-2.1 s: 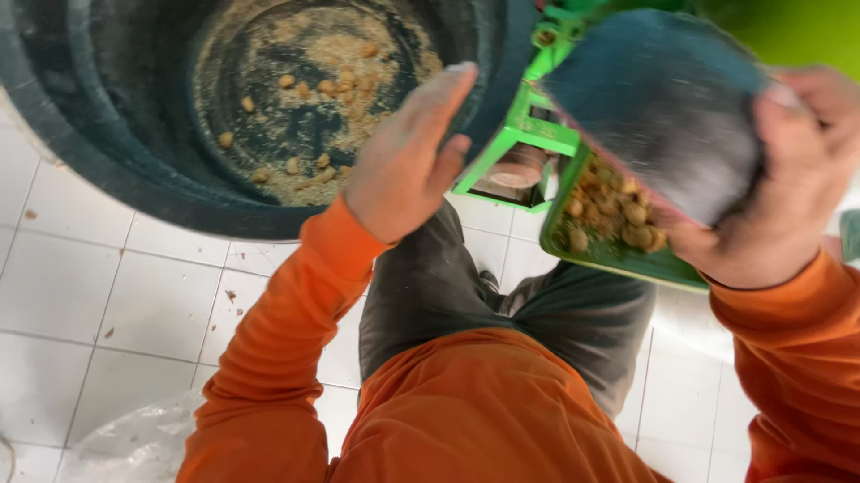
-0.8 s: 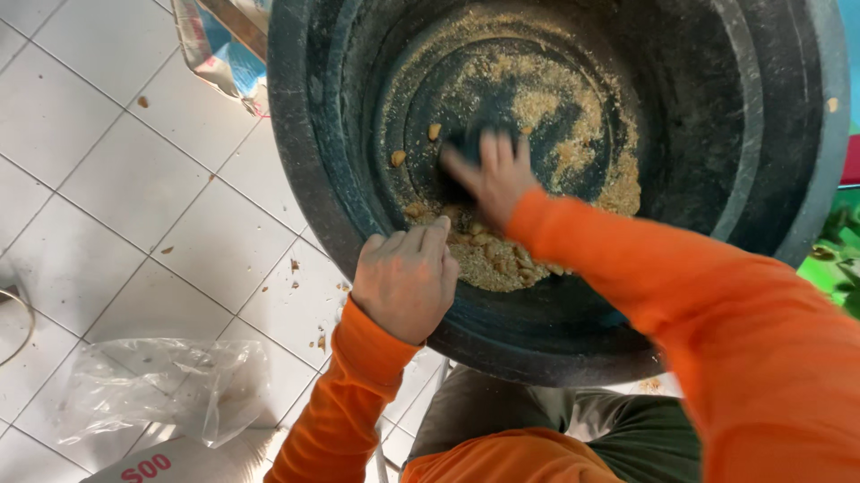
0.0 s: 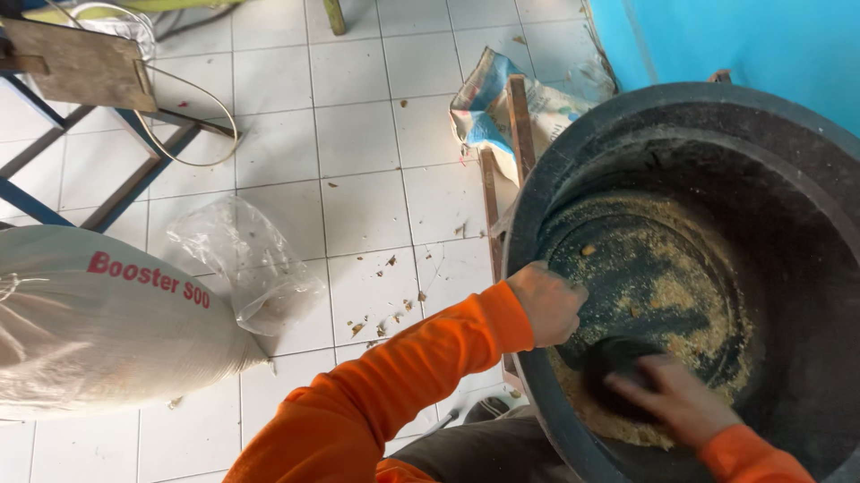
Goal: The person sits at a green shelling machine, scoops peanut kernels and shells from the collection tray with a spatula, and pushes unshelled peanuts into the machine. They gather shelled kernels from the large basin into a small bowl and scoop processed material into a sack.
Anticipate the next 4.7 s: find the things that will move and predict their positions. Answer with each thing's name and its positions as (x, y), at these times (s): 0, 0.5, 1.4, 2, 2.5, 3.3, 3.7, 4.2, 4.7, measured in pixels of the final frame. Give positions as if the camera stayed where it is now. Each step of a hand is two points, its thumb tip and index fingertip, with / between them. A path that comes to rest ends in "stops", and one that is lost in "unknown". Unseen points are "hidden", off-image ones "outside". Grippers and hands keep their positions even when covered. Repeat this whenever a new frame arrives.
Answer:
small bowl, dark outside and red inside: (622, 376) (642, 383) (573, 342) (781, 468) outside outside outside outside outside
large deep black basin: (699, 295) (703, 301) (710, 314) (646, 278) (713, 353) stops
left hand: (572, 320)/(566, 301) (573, 318)/(564, 305) (563, 309)/(562, 298) (542, 274)/(560, 258) (606, 335)/(632, 320) outside outside outside outside
right hand: (653, 400)/(609, 374) (624, 406)/(640, 352) (588, 319)/(576, 299) outside/(839, 446) outside outside outside outside outside

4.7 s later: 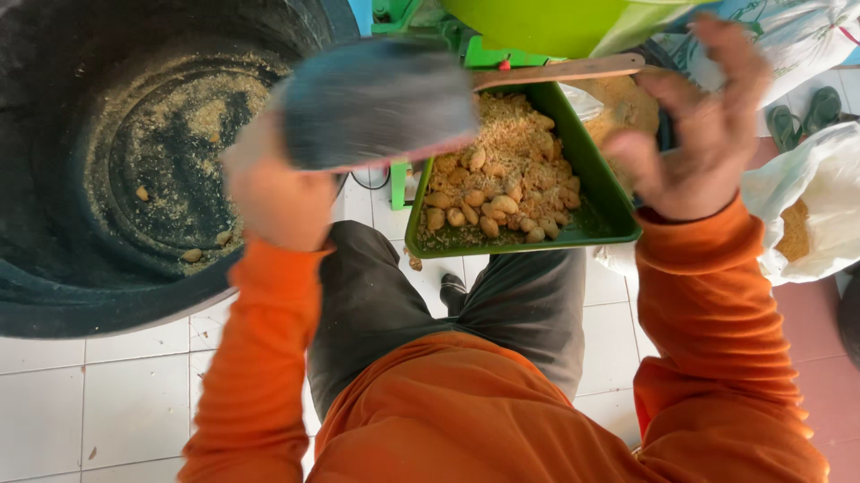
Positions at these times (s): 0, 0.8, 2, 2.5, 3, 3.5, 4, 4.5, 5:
small bowl, dark outside and red inside: (379, 105) (144, 105) stops
wooden spatula: (544, 72) (553, 76) (644, 151) (635, 146) (597, 137) (615, 142) (586, 137) (601, 144) (591, 139)
left hand: (328, 134)/(286, 100) (370, 168)/(353, 122) (453, 120)/(445, 121) (449, 115)/(447, 115) (438, 126)/(442, 125) (435, 147)/(458, 125) (436, 164)/(453, 149) (436, 166)/(449, 155) (441, 152)/(445, 137)
right hand: (607, 143)/(651, 77) (660, 67)/(673, 50) (653, 175)/(711, 193) (635, 175)/(686, 191) (597, 190)/(645, 196) (622, 171)/(674, 182) (601, 192)/(647, 197) (613, 191)/(663, 203) (615, 183)/(660, 194)

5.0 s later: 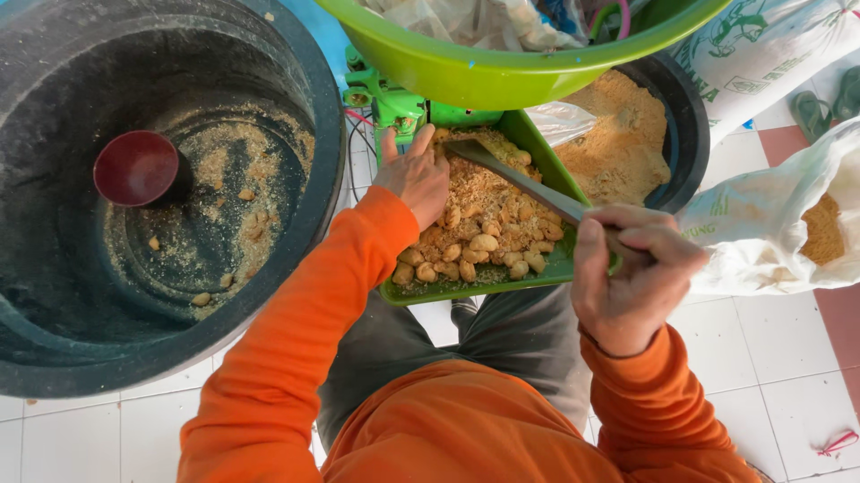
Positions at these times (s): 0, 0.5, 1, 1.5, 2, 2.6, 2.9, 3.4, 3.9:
wooden spatula: (537, 190) (535, 191) (529, 195) (524, 182) (524, 204) (541, 208) (536, 184) (555, 191) (554, 205)
left hand: (426, 186)/(431, 169) (425, 188)/(423, 193) (425, 191)/(425, 195) (431, 193)/(428, 195) (434, 200)/(433, 201) (441, 200)/(436, 189) (451, 189)/(451, 166) (449, 188)/(459, 159) (452, 215)/(462, 188)
right hand: (582, 221)/(626, 233) (574, 226)/(615, 235) (581, 236)/(622, 250) (565, 227)/(598, 227) (570, 231)/(608, 236) (588, 247)/(628, 255) (568, 224)/(596, 229) (581, 234)/(613, 235) (589, 254)/(617, 253)

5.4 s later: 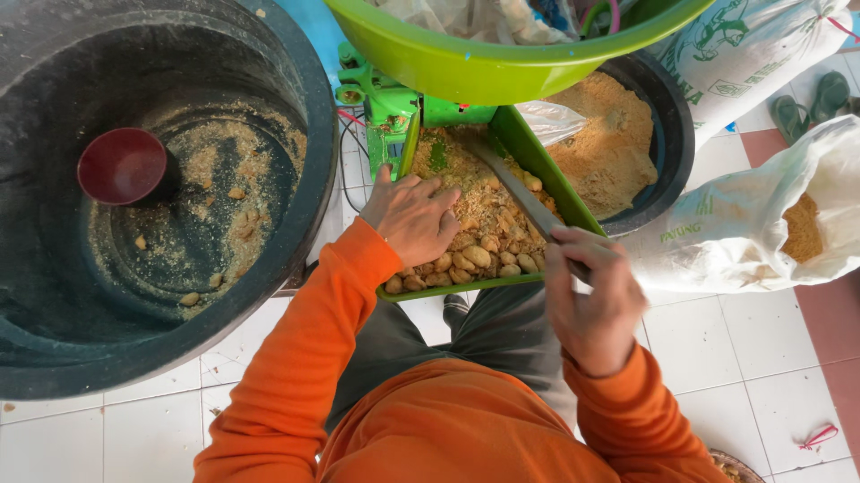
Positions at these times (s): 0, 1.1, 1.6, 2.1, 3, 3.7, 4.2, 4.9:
wooden spatula: (524, 197) (518, 185) (531, 198) (537, 195) (510, 188) (628, 226) (666, 189) (583, 137)
clear plastic spout sleeve: (550, 121) (550, 121) (550, 121) (550, 121) (550, 121) (550, 121) (583, 115) (534, 131)
left hand: (446, 216)/(452, 189) (446, 214)/(451, 188) (447, 214)/(451, 189) (447, 214)/(452, 190) (446, 213)/(444, 193) (448, 202)/(446, 180) (565, 147)/(569, 145) (539, 125)/(556, 122)
right hand: (552, 243)/(574, 248) (530, 226)/(534, 217) (555, 244)/(559, 234) (567, 245)/(579, 237) (522, 236)/(530, 225) (744, 326)/(764, 323) (727, 207)/(722, 214) (604, 112)/(592, 119)

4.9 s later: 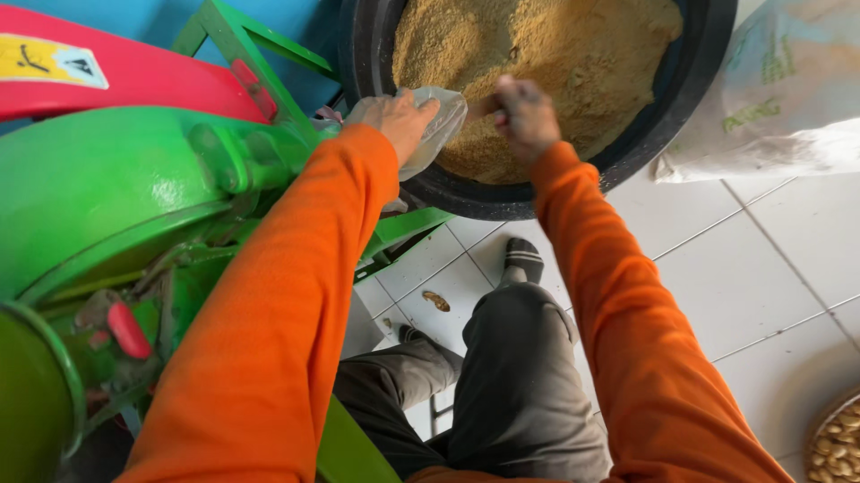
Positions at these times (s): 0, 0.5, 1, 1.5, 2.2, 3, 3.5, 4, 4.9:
wooden spatula: (481, 105) (508, 108) (537, 112) (561, 116) (487, 173) (480, 170) (485, 155) (554, 108) (524, 138)
clear plastic spout sleeve: (419, 127) (400, 136) (400, 131) (388, 117) (393, 144) (385, 126) (419, 136) (413, 145) (413, 145)
left hand: (413, 129)/(440, 97) (397, 126)/(422, 99) (415, 130)/(446, 103) (435, 130)/(452, 116) (411, 145)/(409, 128) (445, 117)/(439, 110) (423, 81)/(453, 46) (418, 201)/(418, 130) (376, 366)/(372, 316)
right hand: (488, 48)/(479, 67) (384, 128)/(377, 113) (405, 128)/(402, 115) (617, 103)/(618, 97) (527, 180)/(533, 171) (517, 187)/(517, 172) (514, 164)/(525, 161) (592, 174)/(600, 166) (593, 145)/(593, 136)

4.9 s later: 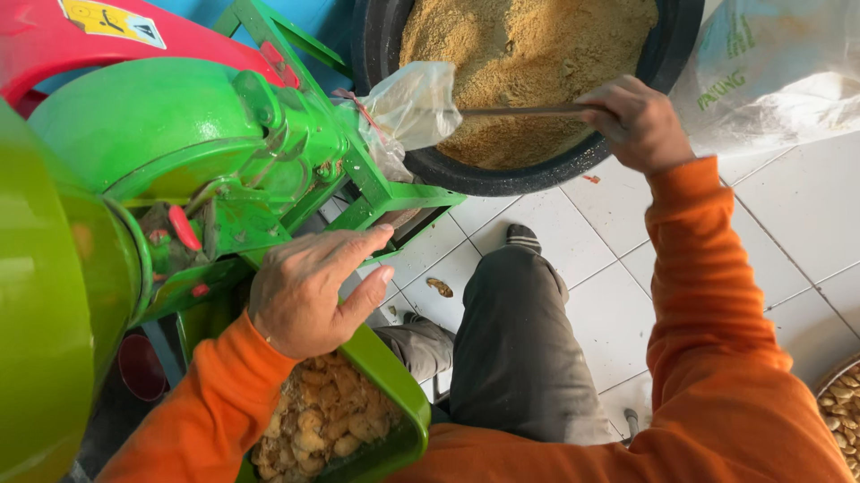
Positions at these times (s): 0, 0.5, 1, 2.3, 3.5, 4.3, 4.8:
wooden spatula: (517, 111) (461, 89) (539, 148) (539, 148) (555, 101) (316, 368) (333, 339)
left hand: (387, 272)/(384, 228) (388, 277)/(387, 229) (393, 268)/(389, 225) (340, 258)/(299, 205) (296, 429)/(288, 390) (310, 402)/(301, 387) (317, 417)/(307, 413)
right hand: (578, 111)/(578, 103) (443, 90)/(443, 93) (613, 109)/(655, 66) (610, 228)/(625, 202) (582, 130)/(591, 127) outside outside

